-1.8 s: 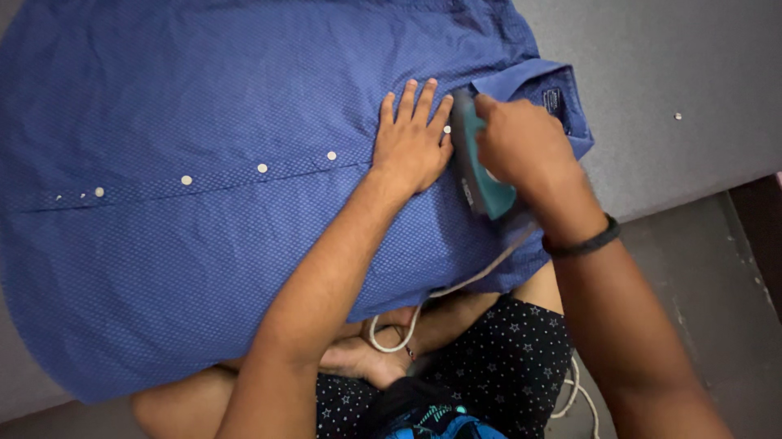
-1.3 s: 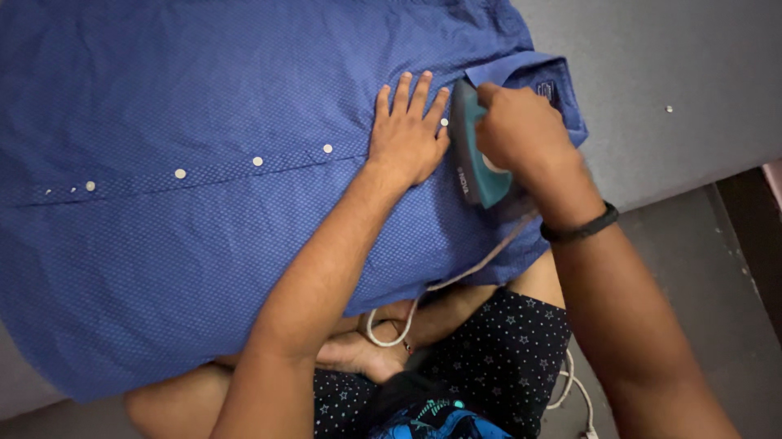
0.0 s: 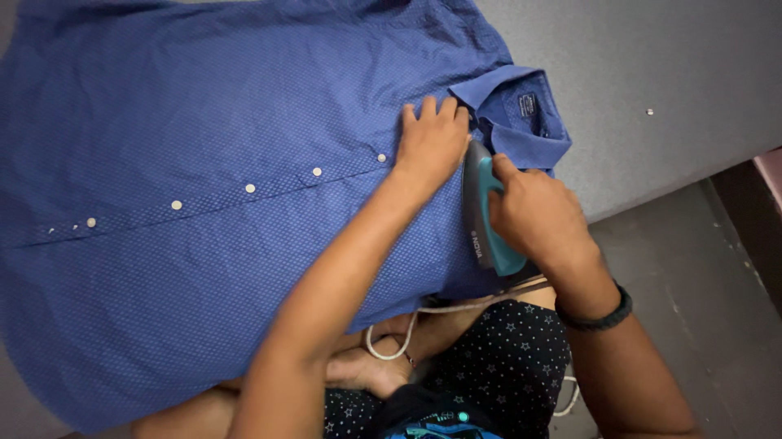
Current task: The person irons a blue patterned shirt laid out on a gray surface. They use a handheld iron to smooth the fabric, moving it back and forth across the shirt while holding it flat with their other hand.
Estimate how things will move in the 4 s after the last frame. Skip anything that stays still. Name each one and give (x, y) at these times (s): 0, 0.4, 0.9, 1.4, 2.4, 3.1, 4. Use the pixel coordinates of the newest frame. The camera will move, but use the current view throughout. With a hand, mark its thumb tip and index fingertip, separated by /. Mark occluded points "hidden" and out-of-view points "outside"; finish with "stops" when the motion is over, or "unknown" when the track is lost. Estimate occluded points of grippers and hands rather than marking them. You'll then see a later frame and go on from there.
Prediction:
teal and gray clothes iron: (494, 211) (493, 211) (495, 212) (395, 98) (397, 98) (341, 131) (245, 107)
left hand: (467, 139)/(459, 117) (482, 131)/(475, 118) (464, 141)/(471, 124) (361, 145)/(296, 88) (365, 155)/(285, 85) (105, 150)/(15, 141) (80, 155)/outside
right hand: (496, 191)/(499, 164) (495, 190)/(498, 166) (502, 190)/(514, 143) (382, 89)/(351, 67) (391, 98)/(392, 62) (333, 142)/(334, 106) (222, 104)/(229, 62)

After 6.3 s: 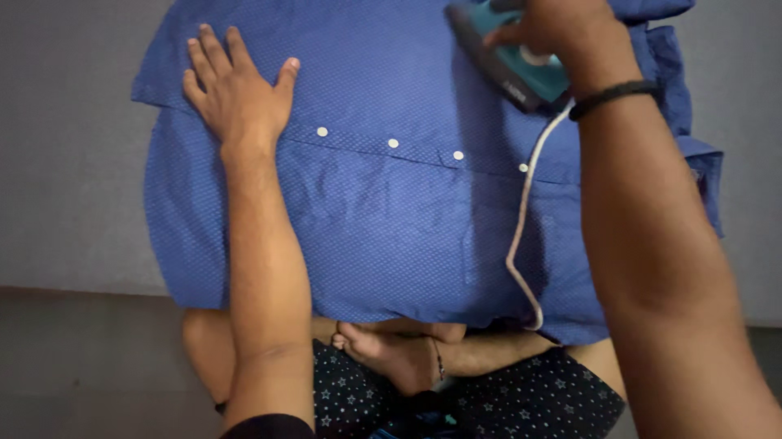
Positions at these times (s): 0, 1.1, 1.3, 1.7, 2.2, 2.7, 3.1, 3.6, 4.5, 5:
teal and gray clothes iron: (516, 54) hidden hidden (467, 110) (577, 55) (561, 55) (571, 78) (633, 94) (570, 69) (554, 49)
left hand: (293, 64)/(227, 31) (375, 97)/(342, 43) (368, 89)/(331, 40) (363, 87)/(332, 41) (400, 103)/(375, 58) (578, 342)/(574, 336) (534, 159)/(506, 139) (486, 103)/(455, 54) stops

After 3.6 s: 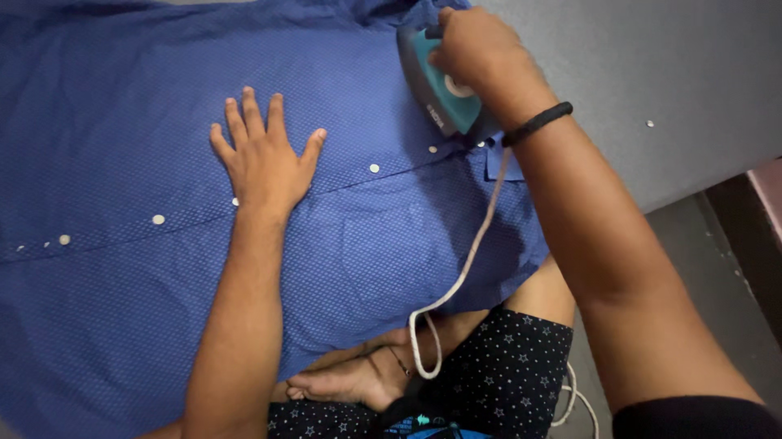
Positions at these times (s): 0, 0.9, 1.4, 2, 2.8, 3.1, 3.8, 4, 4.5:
teal and gray clothes iron: (445, 80) (382, 77) (362, 64) (342, 70) (326, 65) (332, 86) (411, 83) (398, 93) (298, 80)
left hand: (321, 133)/(272, 97) (321, 134)/(270, 95) (323, 135)/(270, 95) (320, 136)/(267, 96) (313, 136)/(260, 98) (292, 128)/(244, 99) (298, 132)/(249, 100) (298, 135)/(247, 100) (295, 139)/(233, 105)
right hand: (437, 56)/(443, 29) (369, 61)/(368, 31) (344, 49)/(352, 21) (318, 55)/(333, 22) (306, 59)/(319, 19) (319, 90)/(322, 51) (390, 86)/(389, 49) (387, 98)/(398, 56) (287, 87)/(289, 42)

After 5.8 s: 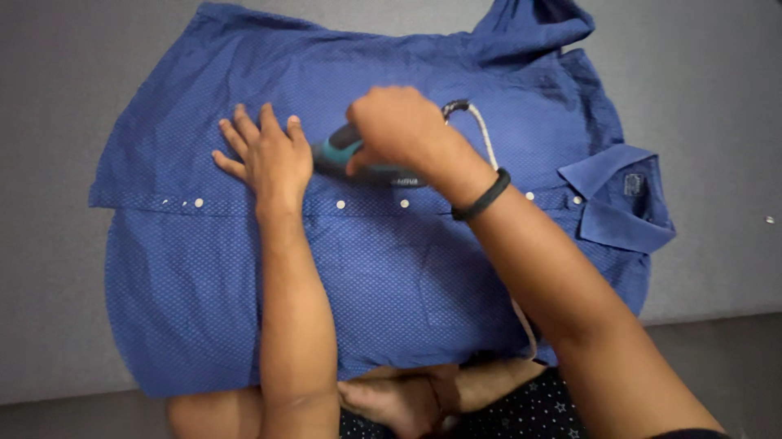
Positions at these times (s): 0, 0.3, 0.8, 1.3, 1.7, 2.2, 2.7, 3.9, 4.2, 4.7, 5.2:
teal and gray clothes iron: (373, 157) (393, 161) (518, 128) (508, 153) (474, 144) (381, 132) (352, 107) (332, 92) (327, 99) (325, 94) (321, 79)
left hand: (297, 123)/(263, 106) (321, 129)/(260, 103) (329, 133)/(261, 106) (390, 144)/(360, 126) (532, 297)/(527, 269) (318, 150)/(299, 147) (304, 144)/(287, 144) (310, 151)/(291, 145) (312, 153)/(291, 147) (314, 160)/(292, 152) (315, 159)/(273, 133)
right hand: (356, 171)/(364, 133) (381, 174)/(389, 137) (498, 130)/(511, 94) (491, 164)/(511, 126) (459, 153)/(479, 117) (362, 142)/(375, 105) (331, 113)/(345, 75) (308, 101)/(329, 60) (307, 105)/(325, 64) (296, 105)/(312, 69) (281, 77)/(293, 47)

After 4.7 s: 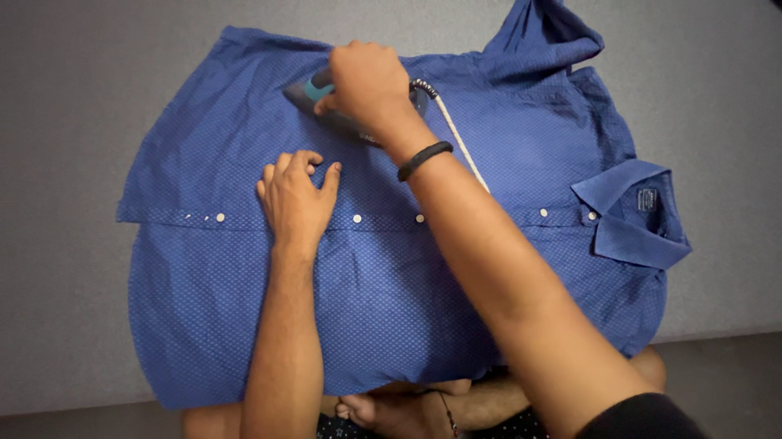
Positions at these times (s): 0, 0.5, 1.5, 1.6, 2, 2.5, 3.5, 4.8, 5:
teal and gray clothes iron: (348, 105) (344, 91) (320, 97) (322, 104) (340, 151) (408, 133) (457, 124) (544, 136) (553, 120)
left hand: (336, 167)/(317, 160) (337, 167)/(300, 143) (324, 164)/(287, 144) (293, 154)/(259, 140) (267, 141)/(249, 137) (292, 149)/(264, 143) (301, 154)/(268, 143) (491, 230)/(456, 225) (574, 279)/(560, 264)
right hand: (321, 116)/(337, 82) (308, 91)/(319, 63) (292, 101)/(300, 73) (297, 112)/(306, 80) (316, 160)/(333, 122) (379, 122)/(396, 100) (430, 114)/(451, 92) (522, 115)/(553, 90) (545, 93)/(550, 65)

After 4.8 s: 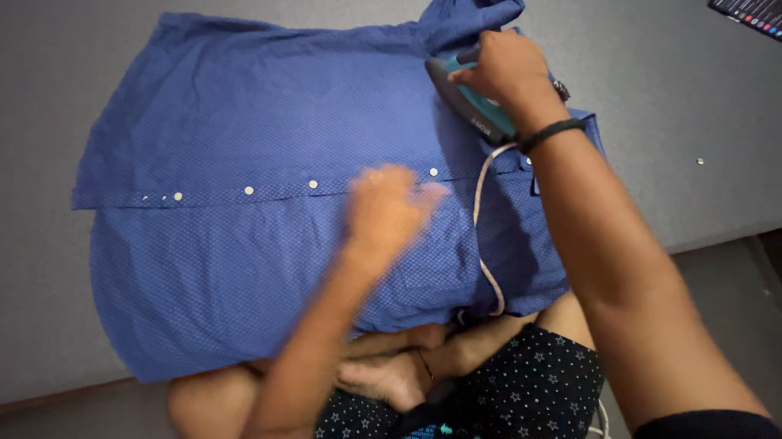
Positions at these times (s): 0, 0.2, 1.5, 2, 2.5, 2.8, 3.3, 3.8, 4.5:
teal and gray clothes iron: (479, 100) (486, 82) (482, 243) (529, 236) (538, 232) (544, 231) (553, 240) (560, 237) (550, 216)
left hand: (440, 195)/(406, 195) (518, 232)/(505, 221) (296, 253)/(251, 233) (296, 252)/(250, 232) (298, 250)/(249, 231) (389, 232)/(353, 202) (526, 164)/(524, 162) (529, 174)/(537, 158) (538, 152)/(535, 146)
right hand: (457, 80)/(483, 53) (477, 55)/(479, 27) (469, 226)/(460, 199) (520, 212)/(521, 193) (530, 201)/(537, 187) (537, 203)/(544, 189) (551, 211)/(563, 199) (562, 220)/(573, 196) (542, 189)/(545, 162)

